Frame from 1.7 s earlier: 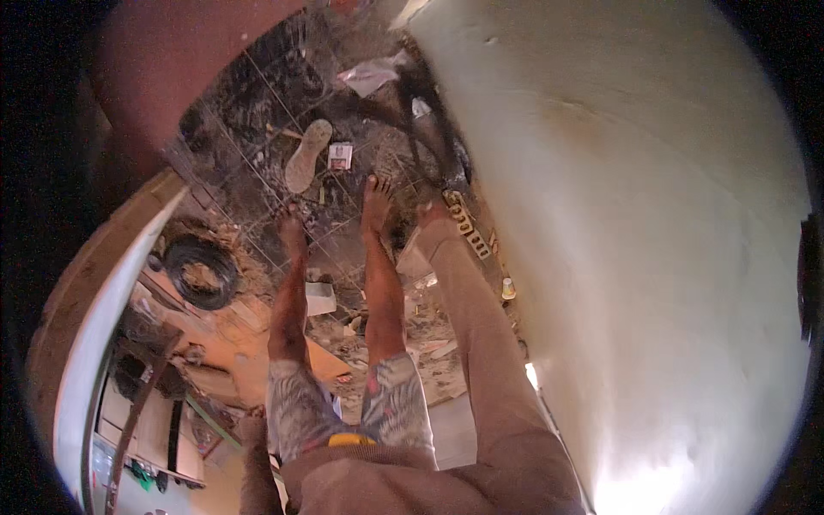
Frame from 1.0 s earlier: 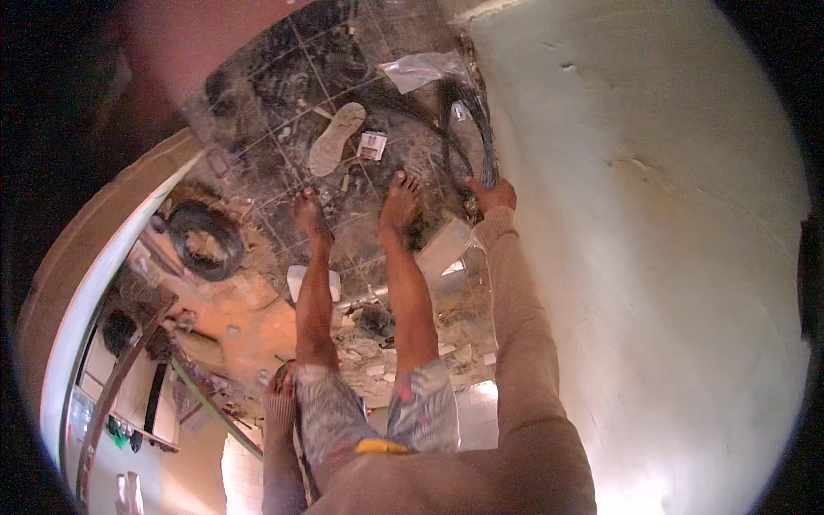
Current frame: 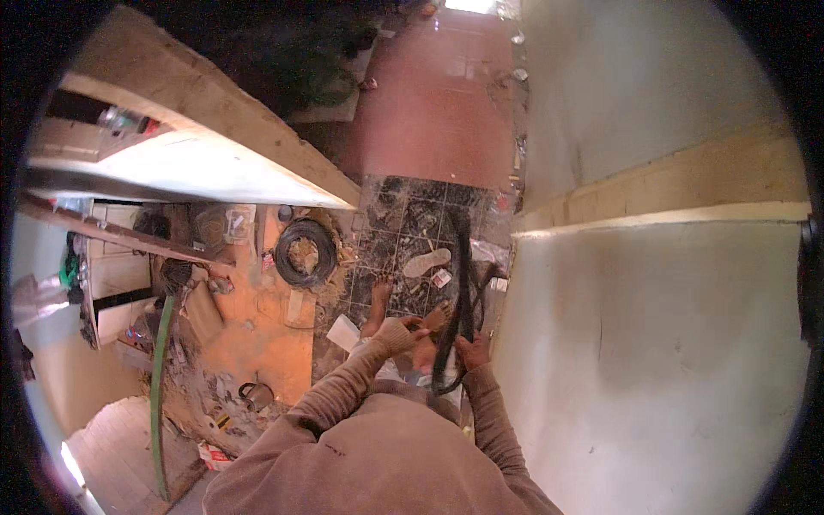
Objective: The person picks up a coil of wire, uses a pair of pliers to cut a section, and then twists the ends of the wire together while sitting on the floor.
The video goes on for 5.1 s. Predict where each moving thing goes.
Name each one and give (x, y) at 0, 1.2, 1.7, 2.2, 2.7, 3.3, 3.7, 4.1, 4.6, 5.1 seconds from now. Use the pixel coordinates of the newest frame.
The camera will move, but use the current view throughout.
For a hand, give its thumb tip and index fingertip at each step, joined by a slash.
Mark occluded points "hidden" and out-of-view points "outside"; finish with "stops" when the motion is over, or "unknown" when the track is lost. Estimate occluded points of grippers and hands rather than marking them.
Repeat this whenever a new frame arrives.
folded bundle of black wire: (461, 299) hidden (382, 282) hidden hidden hidden hidden hidden hidden hidden
left hand: (428, 332)/(420, 323) (318, 345)/(320, 346) (361, 298)/(366, 302) (357, 267)/(367, 268) (351, 275)/(363, 272) (353, 276)/(365, 272) (351, 277)/(363, 273) stops
right hand: (457, 336)/(457, 338) (374, 260)/(384, 256) (326, 270)/(326, 256) (340, 264)/(327, 257) (331, 266)/(324, 261) (331, 268)/(318, 259) (335, 266)/(326, 260) (320, 261)/(316, 251) (312, 273)/(320, 255) (333, 267)/(326, 259)

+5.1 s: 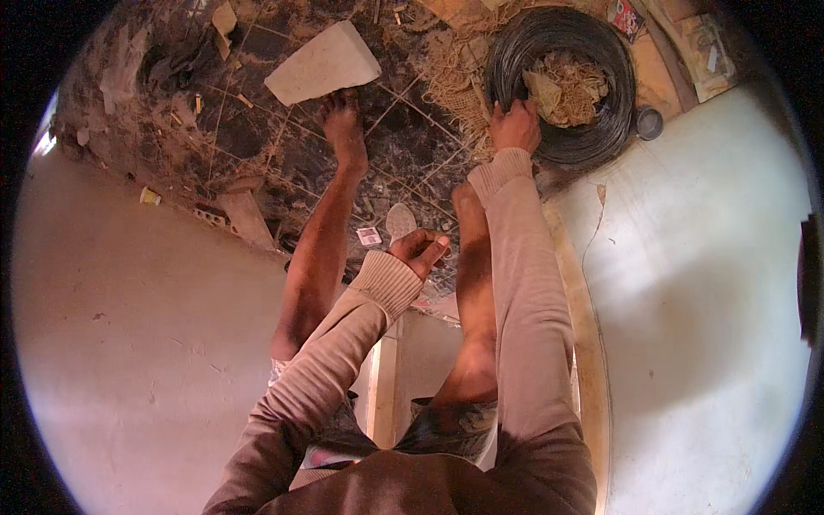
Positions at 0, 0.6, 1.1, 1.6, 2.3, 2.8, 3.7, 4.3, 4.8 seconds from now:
small coil of thin wire: (550, 79) (551, 78) (543, 79) (544, 77) (550, 80) (560, 85) (714, 203) (652, 183) (567, 135)
left hand: (446, 238)/(443, 244) (447, 237)/(444, 243) (448, 239)/(445, 240) (449, 238)/(443, 241) (448, 239)/(445, 245) (452, 238)/(448, 244) (472, 194)/(455, 175) (634, 164)/(639, 187) (537, 148)/(518, 177)
right hand: (495, 107)/(521, 101) (532, 107)/(556, 124) (475, 109)/(525, 98) (507, 120)/(524, 118) (502, 117)/(526, 120) (521, 128)/(541, 127) (735, 261)/(708, 276) (635, 229)/(634, 220) (555, 216)/(591, 194)

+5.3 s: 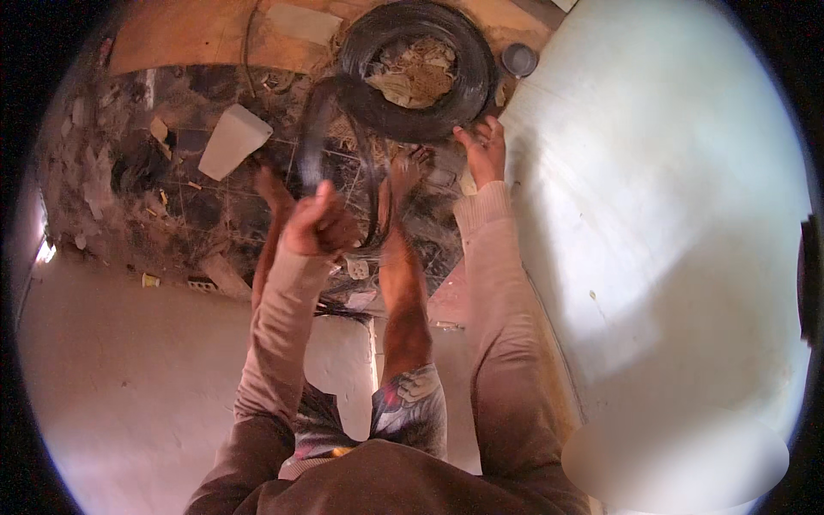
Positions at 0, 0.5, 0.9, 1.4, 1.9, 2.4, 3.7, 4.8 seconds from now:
small coil of thin wire: (342, 161) (273, 253) (246, 302) (226, 325) (240, 361) (245, 350) (194, 336) (268, 212)
left hand: (317, 183)/(315, 223) (197, 319)/(226, 356) (178, 381)/(204, 407) (172, 430)/(214, 442) (261, 453)/(276, 411) (231, 446)/(245, 452) (161, 373)/(199, 378) (225, 260)/(242, 288)
right hand: (454, 129)/(487, 116) (416, 122)/(442, 119) (411, 96)/(431, 78) (404, 164)/(431, 144) (163, 354)/(164, 302) (249, 222)/(264, 175) (350, 288)/(336, 267) (407, 64)/(450, 54)

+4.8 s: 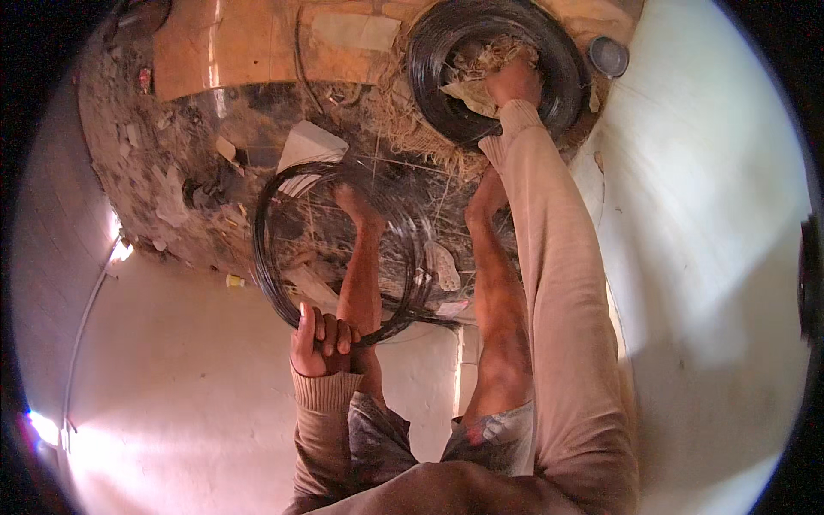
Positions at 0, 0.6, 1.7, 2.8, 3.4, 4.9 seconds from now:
small coil of thin wire: (340, 254) (352, 271) (354, 279) (352, 289) (345, 295) (401, 249)
left hand: (297, 304)/(316, 332) (314, 309)/(326, 342) (321, 319)/(327, 349) (318, 324)/(326, 357) (314, 328)/(323, 357) (354, 279)/(376, 275)
right hand: (480, 67)/(526, 52) (539, 60)/(554, 52) (531, 58)/(550, 52) (510, 77)/(533, 76) (523, 78)/(541, 74) (383, 325)/(384, 317)

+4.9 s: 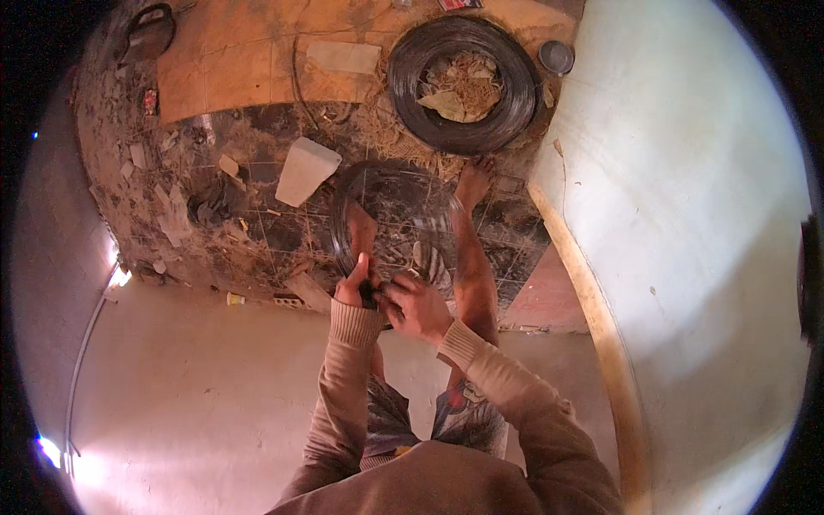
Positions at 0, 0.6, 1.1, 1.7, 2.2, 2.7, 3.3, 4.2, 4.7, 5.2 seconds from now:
small coil of thin wire: (395, 232) (324, 279) (346, 273) (358, 271) (346, 252) (328, 280) (336, 269) (340, 269) (327, 250) (269, 300)
left hand: (356, 259)/(375, 257) (289, 304)/(312, 324) (313, 298)/(335, 319) (325, 292)/(348, 306) (322, 286)/(338, 291) (295, 302)/(313, 318) (312, 293)/(326, 308) (316, 289)/(329, 304) (310, 281)/(321, 284) (234, 334)/(251, 363)
right hand: (383, 298)/(384, 292) (395, 153)/(415, 134) (457, 108)/(496, 98) (419, 156)/(423, 153) (360, 321)/(356, 306) (447, 118)/(481, 95) (440, 137)/(452, 127) (423, 159)/(431, 155) (346, 322)/(332, 300) (302, 249)/(313, 190)

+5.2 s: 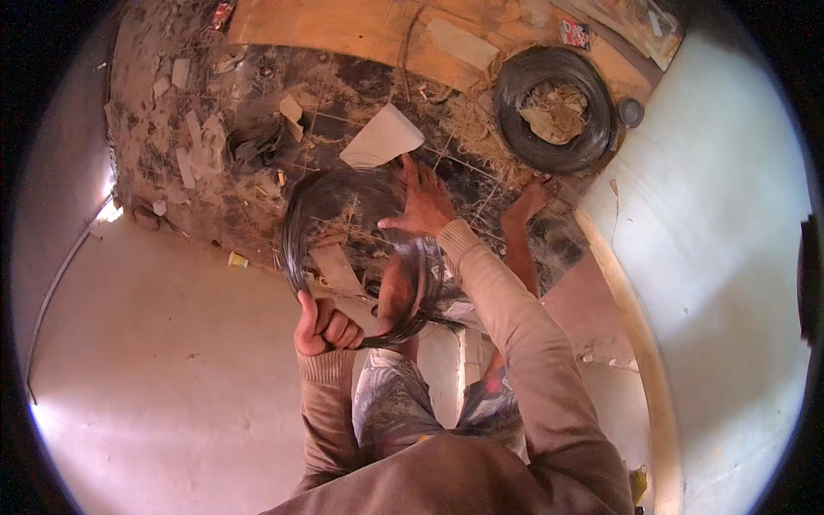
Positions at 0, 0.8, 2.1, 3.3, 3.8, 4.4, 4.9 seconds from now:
small coil of thin wire: (360, 257) (341, 268) (370, 296) (335, 269) (323, 263) (307, 288) (230, 355)
left hand: (300, 290)/(317, 329) (283, 305)/(288, 336) (307, 304)/(312, 317) (288, 302)/(312, 292) (293, 290)/(315, 289) (254, 323)/(278, 343) (183, 401)/(215, 410)
right hand: (383, 214)/(411, 156) (388, 225)/(402, 227) (437, 259)/(432, 251) (442, 336)/(443, 305) (381, 397)/(386, 378) (550, 197)/(546, 213) (279, 422)/(284, 351)

